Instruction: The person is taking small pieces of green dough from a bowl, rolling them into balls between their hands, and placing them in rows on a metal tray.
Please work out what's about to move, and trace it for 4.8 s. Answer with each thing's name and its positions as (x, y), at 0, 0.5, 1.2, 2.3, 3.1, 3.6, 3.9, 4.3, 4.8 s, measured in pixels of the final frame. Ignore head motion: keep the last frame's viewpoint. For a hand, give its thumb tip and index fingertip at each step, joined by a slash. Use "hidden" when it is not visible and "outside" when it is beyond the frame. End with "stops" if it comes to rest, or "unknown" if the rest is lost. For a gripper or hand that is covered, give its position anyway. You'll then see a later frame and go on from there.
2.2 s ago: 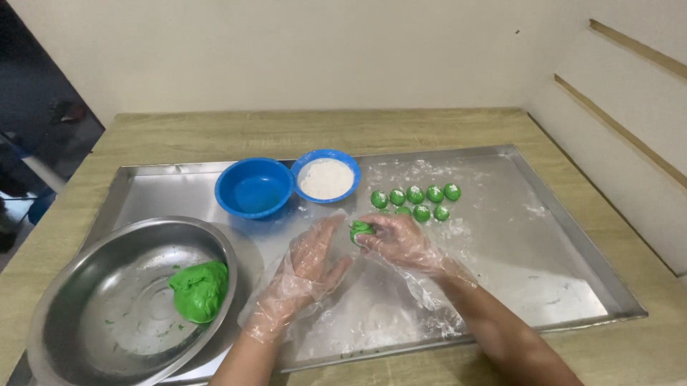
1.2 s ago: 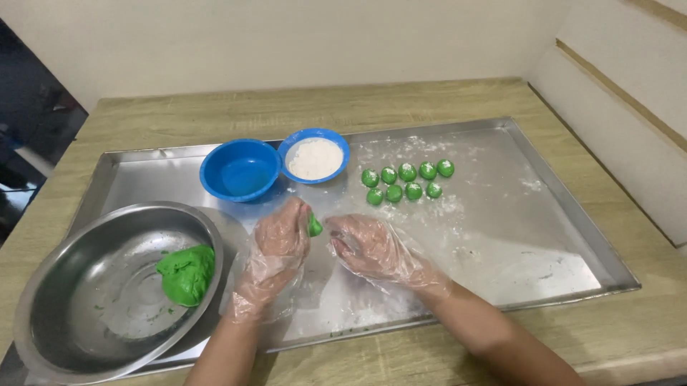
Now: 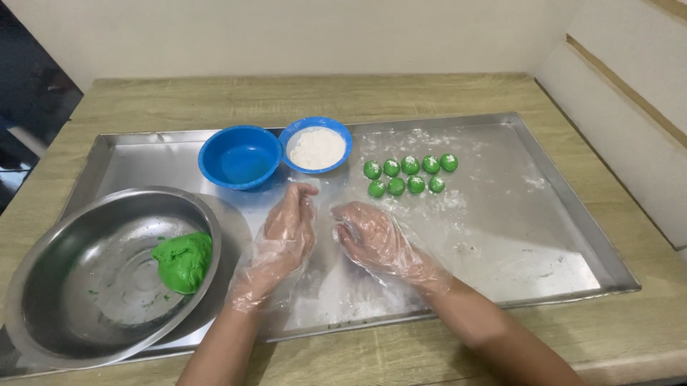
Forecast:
small piece of green dough: (304, 215) (311, 221) (314, 214) hidden (335, 217) (337, 218) (345, 217) (357, 218) (353, 214)
left hand: (307, 214)/(319, 196) (305, 203)/(314, 187) (338, 220)/(322, 217) (328, 217)/(318, 231) (333, 220)/(324, 233) (339, 214)/(329, 233) (331, 219)/(324, 231) (334, 226)/(334, 230) (347, 234)/(346, 210)
right hand: (338, 225)/(331, 217) (343, 220)/(332, 202) (338, 226)/(328, 207) (339, 231)/(329, 202) (339, 225)/(327, 200) (333, 237)/(325, 208) (337, 227)/(333, 219) (358, 207)/(360, 220) (362, 210)/(358, 221)

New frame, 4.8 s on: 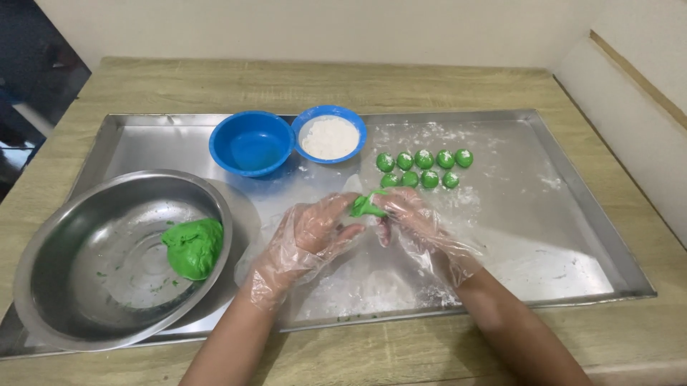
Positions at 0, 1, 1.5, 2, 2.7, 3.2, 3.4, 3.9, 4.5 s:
small piece of green dough: (367, 207) (369, 209) (369, 204) (364, 215) (356, 220) (351, 224) (348, 226) (351, 233) (354, 218)
left hand: (362, 227)/(362, 203) (353, 215)/(351, 212) (336, 211)/(337, 214) (304, 215)/(295, 217) (303, 218)/(307, 223) stops
right hand: (375, 203)/(370, 214) (359, 211)/(361, 210) (374, 201)/(377, 201) (360, 218)/(357, 214) (352, 258)/(329, 221) (355, 251)/(331, 227) (350, 245)/(340, 215) (352, 252)/(340, 219) (356, 240)/(351, 201)

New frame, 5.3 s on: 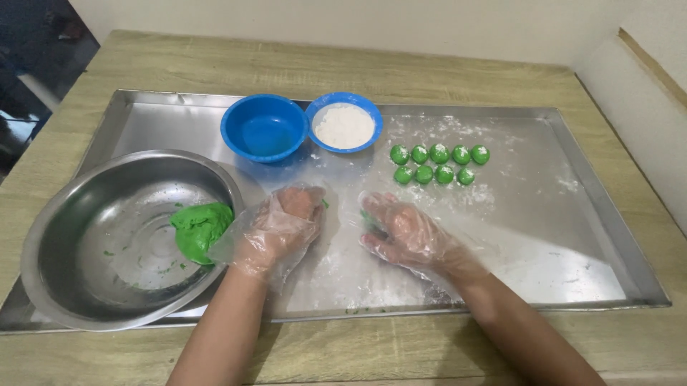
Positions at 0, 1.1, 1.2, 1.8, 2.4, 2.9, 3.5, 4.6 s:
small piece of green dough: (367, 219) (378, 225) (382, 226) (391, 213) (398, 206) (394, 195) (427, 200) (375, 199)
left hand: (311, 211)/(318, 217) (323, 203)/(328, 211) (324, 203)/(328, 211) (324, 202)/(327, 210) (324, 201)/(327, 212) (330, 200)/(333, 209) (342, 203)/(344, 213) (379, 209)/(384, 182)
right hand: (366, 238)/(362, 202) (394, 212)/(371, 204) (397, 208)/(379, 205) (396, 198)/(398, 197) (386, 206)/(396, 207) (398, 189)/(392, 183) (417, 165)/(416, 196) (408, 179)/(367, 176)

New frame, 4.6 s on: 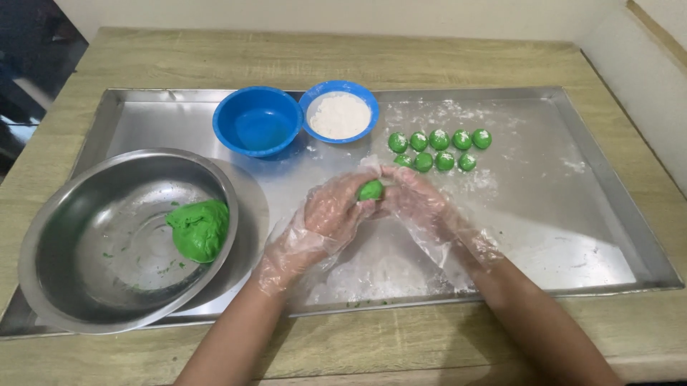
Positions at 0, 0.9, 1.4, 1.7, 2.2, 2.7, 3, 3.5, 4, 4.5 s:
small piece of green dough: (370, 191) (350, 199) (344, 200) (354, 198) (383, 176) (380, 190) (378, 199) (376, 203) (373, 207) (370, 211)
left hand: (374, 201)/(378, 173) (347, 172)/(364, 192) (337, 163)/(357, 215) (354, 172)/(364, 190) (348, 195)/(392, 224) (318, 188)/(351, 189) (324, 204)/(333, 190) (315, 202)/(312, 188) (311, 208)/(301, 206) (314, 200)/(304, 207)
right hand: (404, 168)/(363, 167) (369, 201)/(368, 195) (370, 201)/(369, 189) (351, 212)/(354, 181) (376, 196)/(373, 166) (410, 160)/(405, 179) (368, 211)/(365, 196) (349, 250)/(338, 221) (345, 262)/(328, 242) (384, 223)/(359, 192)

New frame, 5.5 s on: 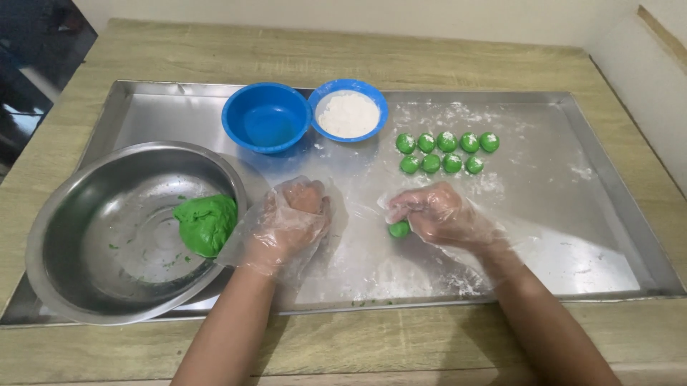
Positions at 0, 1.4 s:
right hand: (412, 203)/(385, 205) (363, 206)/(349, 171)

